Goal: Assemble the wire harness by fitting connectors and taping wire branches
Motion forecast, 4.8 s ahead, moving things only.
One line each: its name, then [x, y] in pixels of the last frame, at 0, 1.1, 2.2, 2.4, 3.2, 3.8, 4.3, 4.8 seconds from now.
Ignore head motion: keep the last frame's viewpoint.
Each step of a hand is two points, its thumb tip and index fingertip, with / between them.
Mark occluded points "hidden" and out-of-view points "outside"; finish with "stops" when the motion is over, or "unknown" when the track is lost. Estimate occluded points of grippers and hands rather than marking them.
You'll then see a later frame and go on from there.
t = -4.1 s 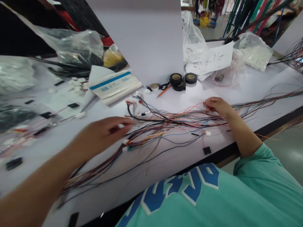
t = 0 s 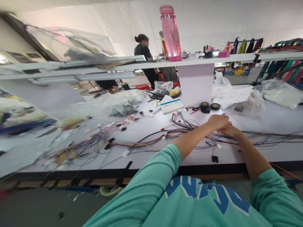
left hand: [229, 122]/[226, 121] [239, 112]/[242, 115] [196, 134]/[197, 136] [202, 136]/[200, 137] [205, 111]/[207, 110] [170, 134]/[169, 134] [171, 121]/[174, 122] unknown

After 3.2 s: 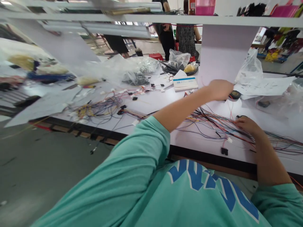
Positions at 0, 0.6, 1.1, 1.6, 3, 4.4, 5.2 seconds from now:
multicolored wire harness: [209, 118] [202, 117] [206, 117] [201, 117] [205, 117] stops
left hand: [226, 99]/[229, 98] [181, 115]/[179, 115] [183, 102]/[186, 103] unknown

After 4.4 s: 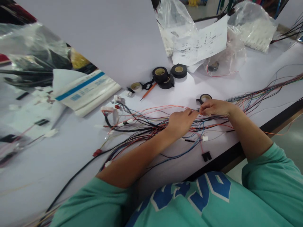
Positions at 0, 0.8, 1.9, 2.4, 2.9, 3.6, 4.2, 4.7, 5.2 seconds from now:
multicolored wire harness: [159, 128] [157, 128] [171, 120] [166, 130] [153, 132] [142, 136] [135, 137] [125, 140] [126, 138]
left hand: [190, 117]/[193, 114] [174, 123]/[172, 128] unknown
right hand: [203, 115]/[203, 116] [202, 114]/[203, 116] [201, 111]/[203, 113] [200, 112]/[204, 113] [200, 110]/[201, 108] [107, 153]/[110, 157] [114, 151]/[115, 155] [107, 156]/[113, 158] [114, 157]/[119, 157]

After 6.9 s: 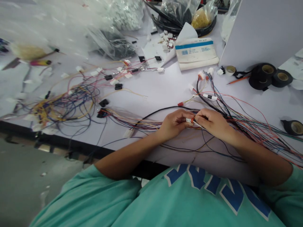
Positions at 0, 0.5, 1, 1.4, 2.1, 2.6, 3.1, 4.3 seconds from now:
left hand: [194, 126]/[193, 121] [195, 127]/[192, 121] [195, 121]/[192, 116] [195, 119]/[190, 115] [186, 123]/[187, 119] [187, 130]/[186, 126] [190, 119]/[189, 122] [196, 105]/[202, 105]
right hand: [196, 118]/[198, 123] [197, 122]/[200, 126] [194, 119]/[190, 117] [204, 127]/[196, 127] [213, 125]/[202, 121] [223, 127]/[213, 121] [226, 127]/[215, 121] [222, 128]/[220, 130]

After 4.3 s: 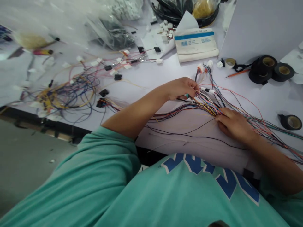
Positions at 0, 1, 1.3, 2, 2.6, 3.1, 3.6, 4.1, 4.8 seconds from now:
multicolored wire harness: [219, 112] [224, 111] [223, 111] [226, 115] [221, 115] [224, 116] [226, 115] [227, 115] [226, 113]
left hand: [193, 97]/[199, 97] [195, 104]/[197, 100] [200, 139]/[197, 140] [221, 113]/[216, 118] [218, 114]/[218, 116] [214, 119]/[217, 118] [214, 119]/[213, 121] [214, 119]/[214, 121] [217, 122]/[212, 123]
right hand: [219, 120]/[216, 123] [224, 112]/[222, 115] [224, 111]/[221, 115] [242, 110]/[234, 109] [243, 139]/[244, 140] [251, 133]/[251, 137] [265, 127]/[258, 128] [263, 108]/[252, 107] [247, 150]/[241, 150]

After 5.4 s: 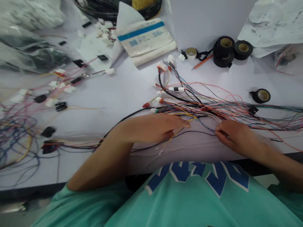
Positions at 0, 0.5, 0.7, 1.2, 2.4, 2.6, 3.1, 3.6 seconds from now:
multicolored wire harness: [201, 108] [198, 107] [199, 107] [197, 107] [194, 106] [192, 108] [193, 117] [199, 110]
left hand: [173, 129]/[189, 127] [159, 105]/[163, 105] [158, 104]/[164, 104] [158, 102]/[166, 102] [161, 103]/[166, 106] [158, 96]/[164, 94] unknown
right hand: [216, 132]/[217, 136] [210, 128]/[211, 128] [209, 126]/[211, 127] [215, 122]/[218, 127] outside unknown

